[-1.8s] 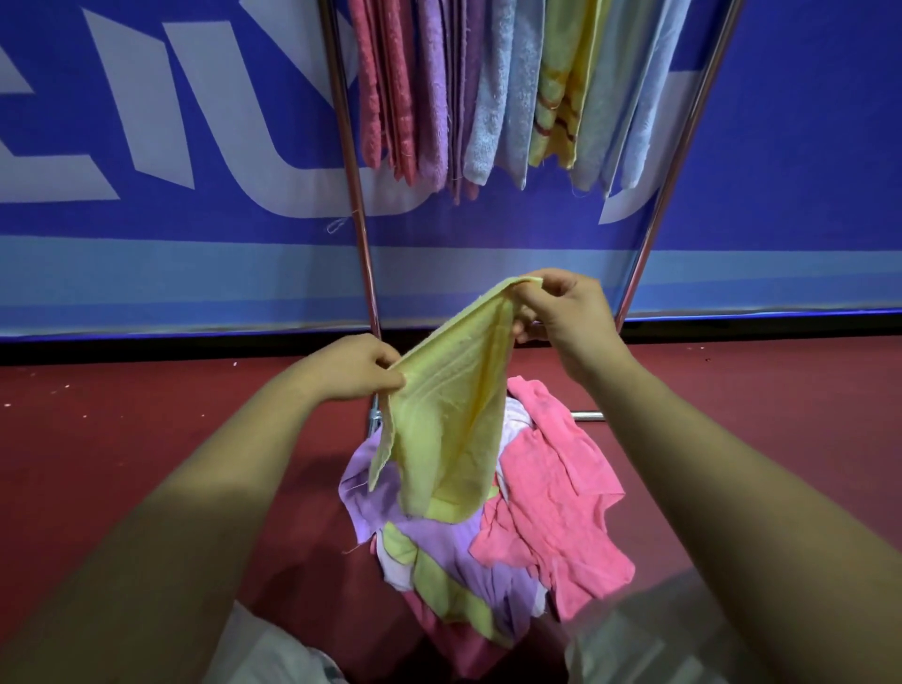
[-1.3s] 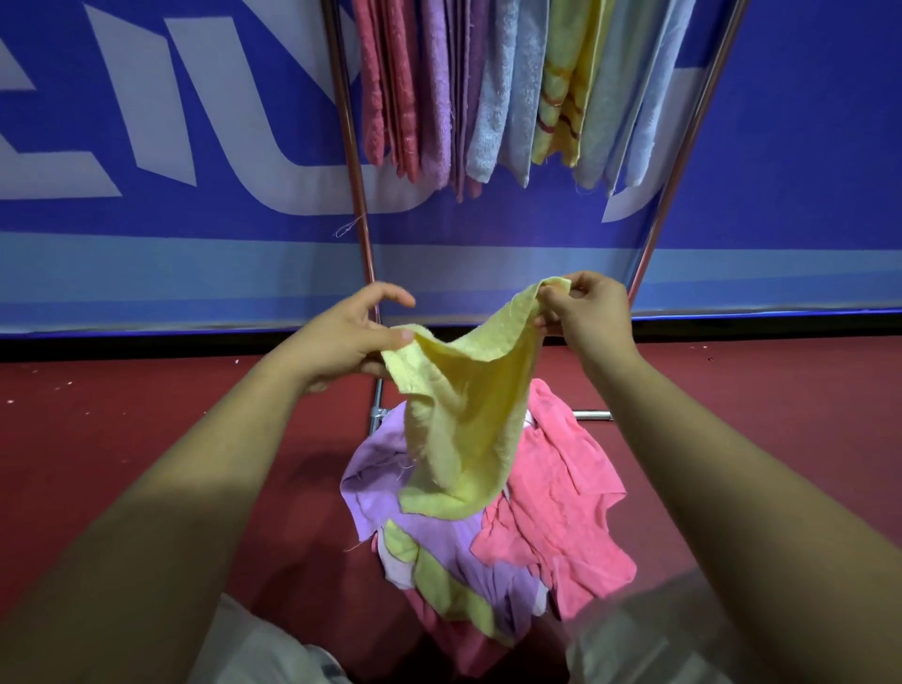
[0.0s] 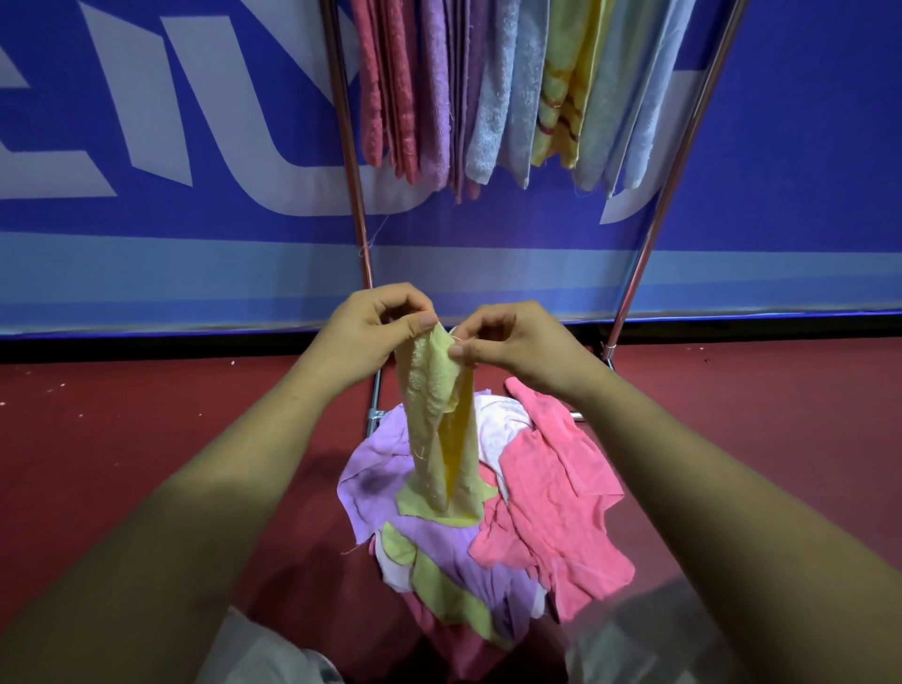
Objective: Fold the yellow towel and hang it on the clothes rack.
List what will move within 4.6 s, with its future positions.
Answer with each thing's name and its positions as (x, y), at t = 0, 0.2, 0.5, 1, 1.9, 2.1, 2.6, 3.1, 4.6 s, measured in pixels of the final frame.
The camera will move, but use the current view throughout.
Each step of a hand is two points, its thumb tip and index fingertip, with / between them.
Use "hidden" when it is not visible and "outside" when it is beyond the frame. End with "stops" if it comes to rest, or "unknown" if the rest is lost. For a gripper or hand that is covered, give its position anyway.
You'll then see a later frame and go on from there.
plain yellow towel: (441, 430) (444, 422) (457, 415) (459, 417) (482, 376) (465, 302) (444, 314) (494, 314) (480, 335)
left hand: (437, 318)/(434, 324) (443, 327)/(431, 333) (425, 375)/(397, 379) (440, 366)/(415, 363) (393, 285)/(382, 285) (367, 107)/(351, 112) outside outside outside
right hand: (454, 352)/(456, 352) (475, 321)/(480, 331) (497, 308)/(499, 313) (509, 314)/(511, 318) (548, 252)/(556, 258) (596, 99)/(609, 93) outside outside outside

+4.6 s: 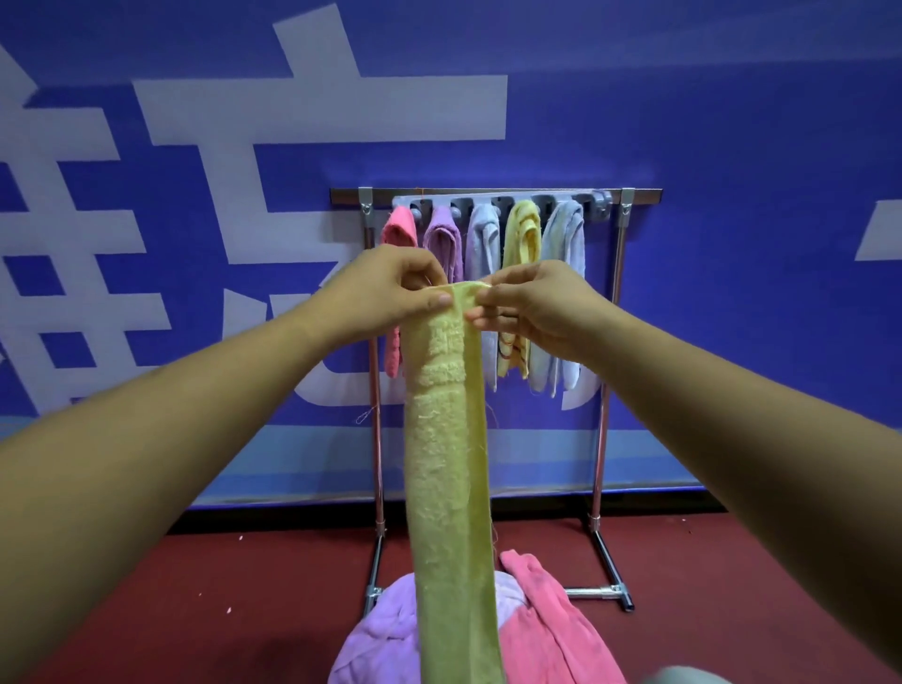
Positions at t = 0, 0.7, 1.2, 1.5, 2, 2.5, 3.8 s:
plain yellow towel: (448, 487) (441, 479) (447, 479) (453, 483) (441, 473) (482, 442) (508, 369)
left hand: (456, 297)/(449, 296) (455, 288)/(445, 294) (434, 301)/(430, 306) (441, 295)/(441, 298) (451, 298)/(449, 291) (474, 483)/(475, 475) (482, 366)/(483, 382)
right hand: (481, 299)/(477, 299) (446, 305)/(449, 310) (478, 305)/(486, 305) (484, 303)/(476, 284) (468, 290)/(473, 292) (489, 242)/(493, 247) (541, 312)/(536, 329)

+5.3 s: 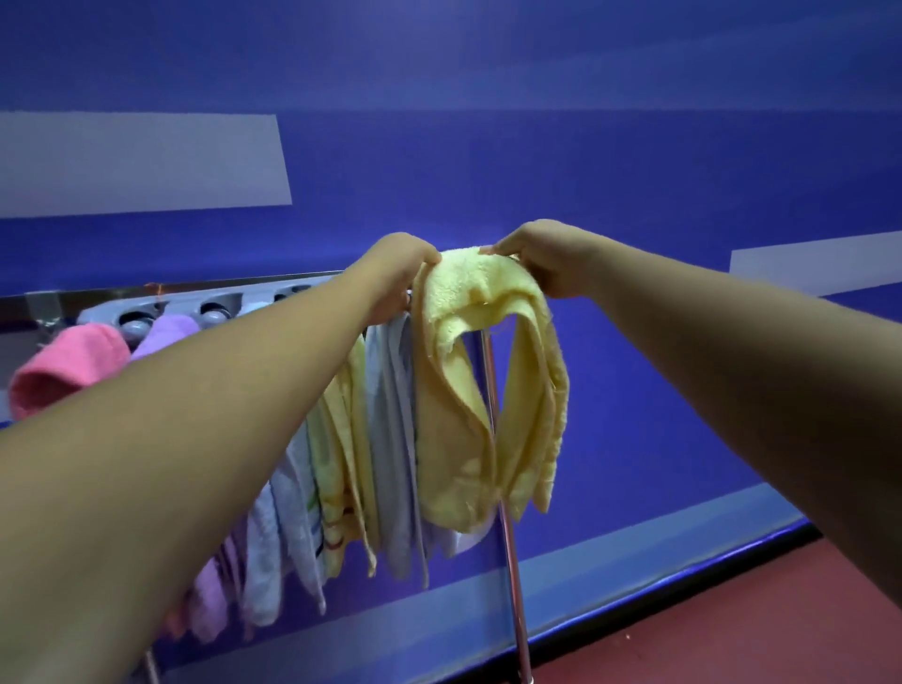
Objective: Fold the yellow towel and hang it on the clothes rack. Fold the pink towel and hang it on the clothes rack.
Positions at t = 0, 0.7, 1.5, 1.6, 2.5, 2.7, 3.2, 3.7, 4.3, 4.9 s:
plain yellow towel: (465, 374) (464, 414) (479, 417) (481, 417) (404, 542) stops
left hand: (439, 267)/(432, 260) (442, 297)/(441, 312) (442, 334)/(457, 318) (451, 343)/(452, 337) outside outside outside outside outside outside
right hand: (486, 262)/(483, 268) (465, 298)/(469, 298) (486, 331)/(489, 340) (478, 333)/(486, 343) outside outside outside outside outside outside

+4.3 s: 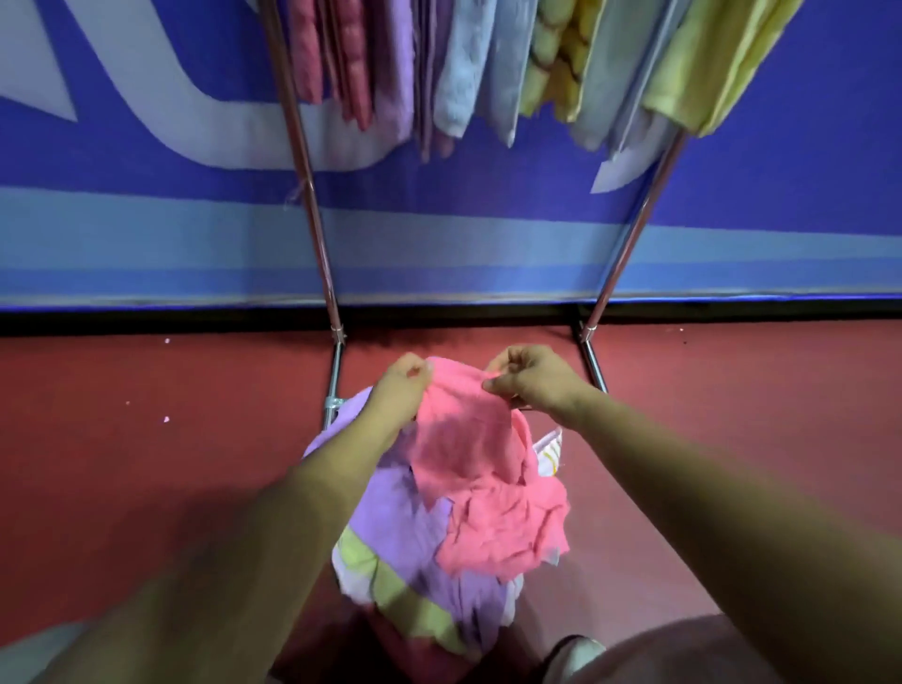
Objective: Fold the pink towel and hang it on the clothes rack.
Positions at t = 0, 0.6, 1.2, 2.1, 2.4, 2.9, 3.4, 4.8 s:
pink towel: (468, 430) (389, 509) (388, 409) (344, 469) (367, 436) (403, 445) (387, 479) (392, 301)
left hand: (431, 365)/(428, 381) (401, 357)/(397, 356) (264, 330)/(266, 332) (341, 364)/(349, 364) (278, 414)/(258, 411) (276, 322)/(295, 297) (346, 362)/(356, 374) unknown
right hand: (486, 390)/(491, 379) (400, 403)/(405, 396) (406, 372)/(421, 351) (357, 352)/(348, 348) (470, 262)/(465, 263) (479, 292)/(489, 304) (427, 334)/(411, 330) unknown

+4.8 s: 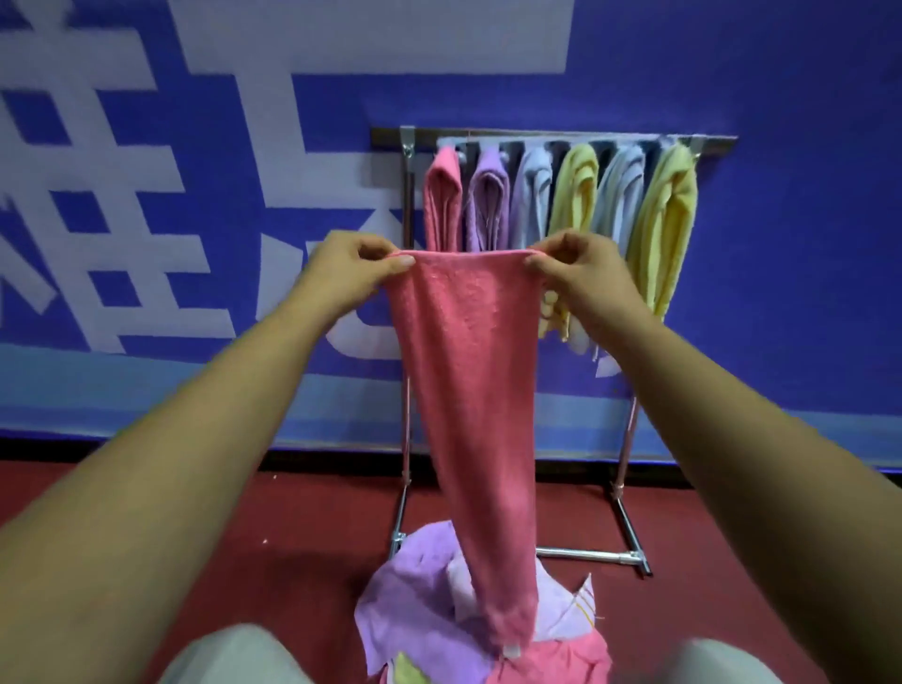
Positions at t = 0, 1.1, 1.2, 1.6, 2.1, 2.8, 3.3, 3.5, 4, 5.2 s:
pink towel: (476, 416) (481, 399) (484, 400) (513, 416) (488, 415) (477, 417) (500, 408) (510, 409) (496, 422) (465, 367)
left hand: (410, 260)/(406, 264) (418, 212)/(411, 205) (422, 222)/(430, 217) (468, 249)/(497, 231) (516, 229)/(516, 225) (523, 201)/(507, 219) (512, 220)/(493, 218) (501, 229)/(490, 219) (514, 237)/(515, 221) (498, 312)/(512, 301)
right hand: (527, 265)/(531, 264) (558, 201)/(559, 207) (558, 206)/(558, 208) (567, 220)/(567, 217) (542, 215)/(540, 211) (510, 222)/(516, 227) (547, 213)/(562, 222) (551, 221)/(567, 227) (532, 231)/(533, 234) (612, 362)/(616, 364)

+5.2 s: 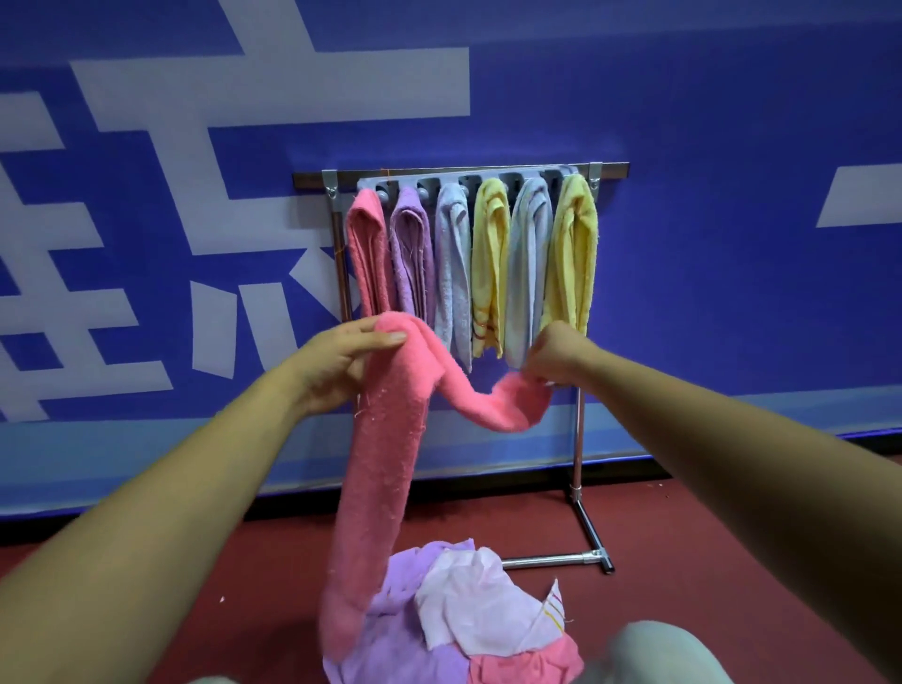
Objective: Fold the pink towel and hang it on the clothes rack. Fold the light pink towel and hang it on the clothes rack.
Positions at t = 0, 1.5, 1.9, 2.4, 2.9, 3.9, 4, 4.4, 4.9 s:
pink towel: (397, 395) (368, 311) (370, 230) (389, 260) (367, 286) (372, 311) (372, 311) (372, 311) hidden
light pink towel: (482, 604) (482, 604) (482, 604) (482, 604) (482, 604) (482, 604) (482, 604) (482, 604) (456, 546)
left hand: (408, 343)/(425, 331) (353, 274)/(353, 279) (341, 199)/(348, 199) (356, 215)/(358, 217) (355, 207)/(362, 201) (379, 504)/(380, 498) (381, 527)/(384, 527) (413, 587)/(413, 591) (433, 608)/(433, 611)
right hand: (531, 376)/(534, 377) (377, 281)/(382, 286) (384, 203)/(382, 206) (386, 202)/(385, 202) (373, 242)/(360, 234) (441, 493)/(453, 484) (448, 518)/(460, 514) (468, 593)/(481, 583) (470, 626)/(475, 617)

